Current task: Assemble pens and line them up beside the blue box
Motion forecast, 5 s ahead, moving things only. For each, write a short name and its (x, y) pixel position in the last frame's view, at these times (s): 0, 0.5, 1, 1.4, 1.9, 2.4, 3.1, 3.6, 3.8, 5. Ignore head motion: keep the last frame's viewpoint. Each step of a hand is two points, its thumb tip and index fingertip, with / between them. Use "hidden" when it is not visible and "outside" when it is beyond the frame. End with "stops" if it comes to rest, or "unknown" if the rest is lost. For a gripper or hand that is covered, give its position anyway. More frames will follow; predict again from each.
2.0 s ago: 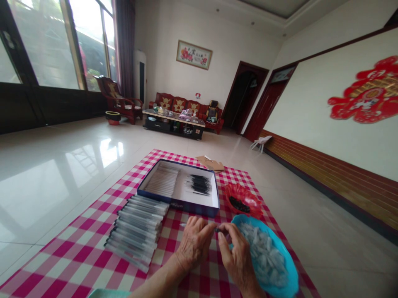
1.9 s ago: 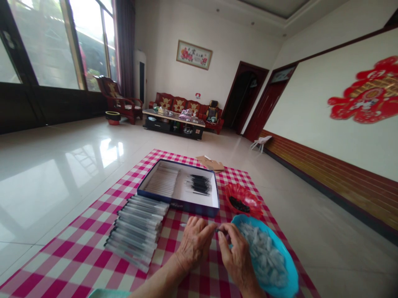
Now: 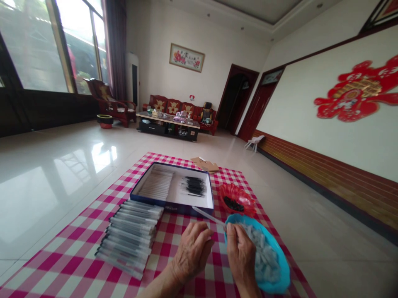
clear pen with black refill: (210, 217) (192, 223) (191, 227) (194, 229) stops
left hand: (209, 241)/(215, 235) (195, 217)/(195, 213) (198, 215)/(200, 213) (201, 219)/(202, 218) (202, 221)/(202, 221) (202, 221)/(203, 221) (202, 221)/(203, 216) stops
right hand: (230, 226)/(227, 237) (195, 241)/(193, 255) (201, 241)/(202, 254) (248, 227)/(242, 224) (247, 238)/(238, 231) (244, 241)/(235, 237) (244, 241)/(236, 238) (244, 243)/(236, 239) (243, 243)/(235, 239) (246, 248)/(237, 247)

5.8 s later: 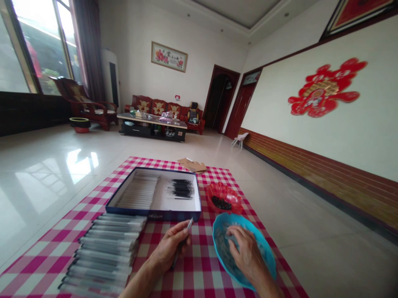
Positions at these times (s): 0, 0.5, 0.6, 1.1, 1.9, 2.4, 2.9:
clear pen with black refill: (183, 241) (192, 250) (193, 251) (196, 254) (195, 258) (194, 258) (196, 245)
translucent pen cap: hidden (218, 237) (216, 236) (209, 246) (209, 249) (208, 248) (207, 241)
left hand: (190, 229)/(193, 223) (198, 244)/(204, 233) (199, 247)/(205, 236) (202, 255)/(208, 245) (201, 254)/(202, 267) (204, 251)/(198, 268) (201, 245)/(205, 254)
right hand: (232, 241)/(226, 237) (221, 232)/(217, 235) (220, 233)/(215, 230) (215, 241)/(209, 240) (213, 245)/(207, 242) (213, 243)/(210, 250) (211, 236)/(208, 245)

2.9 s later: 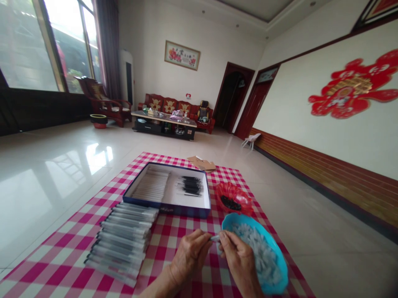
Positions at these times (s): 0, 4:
left hand: (210, 241)/(214, 250) (192, 222)/(196, 222)

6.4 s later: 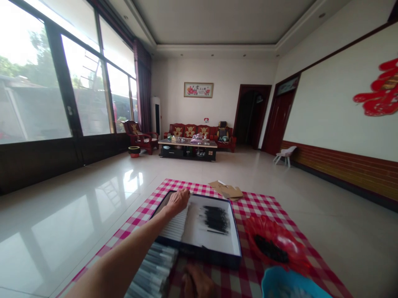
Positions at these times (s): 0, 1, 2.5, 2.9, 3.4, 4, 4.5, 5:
clear pen barrel: (188, 201) (187, 222) (242, 278) (237, 275) (226, 269) (228, 273) (227, 272) (228, 282)
black ink refill: hidden hidden (266, 257) (250, 264) hidden hidden hidden hidden
small black end plug: hidden hidden hidden hidden hidden hidden (266, 241) (253, 278)
left hand: (189, 195)/(189, 196) (187, 220)/(192, 215) (246, 280)/(252, 283) (244, 276)/(250, 276) (232, 263)/(235, 249) (235, 268)/(239, 258) (235, 268)/(240, 258) (238, 278)/(242, 274)

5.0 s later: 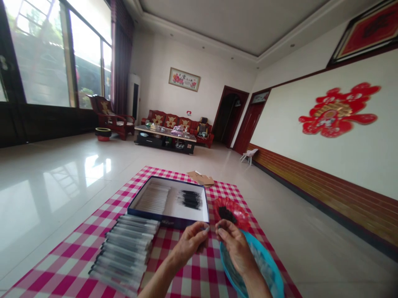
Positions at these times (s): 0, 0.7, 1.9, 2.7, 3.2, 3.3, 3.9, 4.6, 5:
clear pen barrel: (200, 235) (195, 244) (186, 247) (186, 247) (185, 247) (185, 247) (186, 246) (185, 247) (188, 239)
small black end plug: (217, 230) (207, 245) (203, 248) hidden hidden hidden hidden hidden hidden
left hand: (208, 230)/(209, 230) (200, 247)/(206, 242) (198, 249)/(202, 247) (197, 250)/(201, 251) (195, 250)/(198, 253) (196, 250)/(199, 252) (196, 251)/(199, 253) (196, 251)/(197, 256) (196, 249)/(196, 258)
right hand: (220, 229)/(219, 222) (210, 244)/(207, 240) (205, 249)/(202, 247) (206, 249)/(201, 254) (204, 248)/(200, 256) (205, 247)/(200, 254) (206, 247)/(201, 250) (203, 248)/(199, 257) (208, 246)/(200, 255)

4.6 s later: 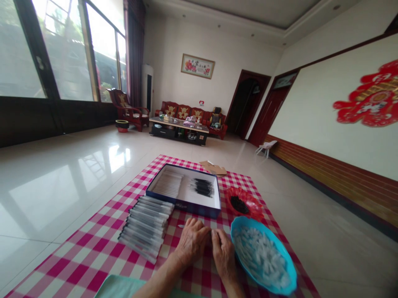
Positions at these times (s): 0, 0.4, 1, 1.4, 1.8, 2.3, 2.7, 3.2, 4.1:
clear pen barrel: (198, 228) (200, 221) (194, 219) (200, 220) (201, 225) (201, 228) (203, 228) stops
left hand: (208, 233)/(209, 237) (208, 231)/(208, 239) (198, 214)/(196, 206) (204, 213)/(207, 210) (206, 218)/(206, 211) (207, 219)/(208, 212) (208, 220)/(209, 213) (209, 220)/(210, 214) (211, 223)/(215, 219)
right hand: (214, 230)/(211, 238) (219, 230)/(211, 237) (204, 234)/(197, 241) (235, 216)/(229, 211) (235, 202)/(229, 196) (239, 205)/(233, 206) (241, 204)/(236, 205) (248, 231)/(248, 233) (235, 221)/(231, 218)

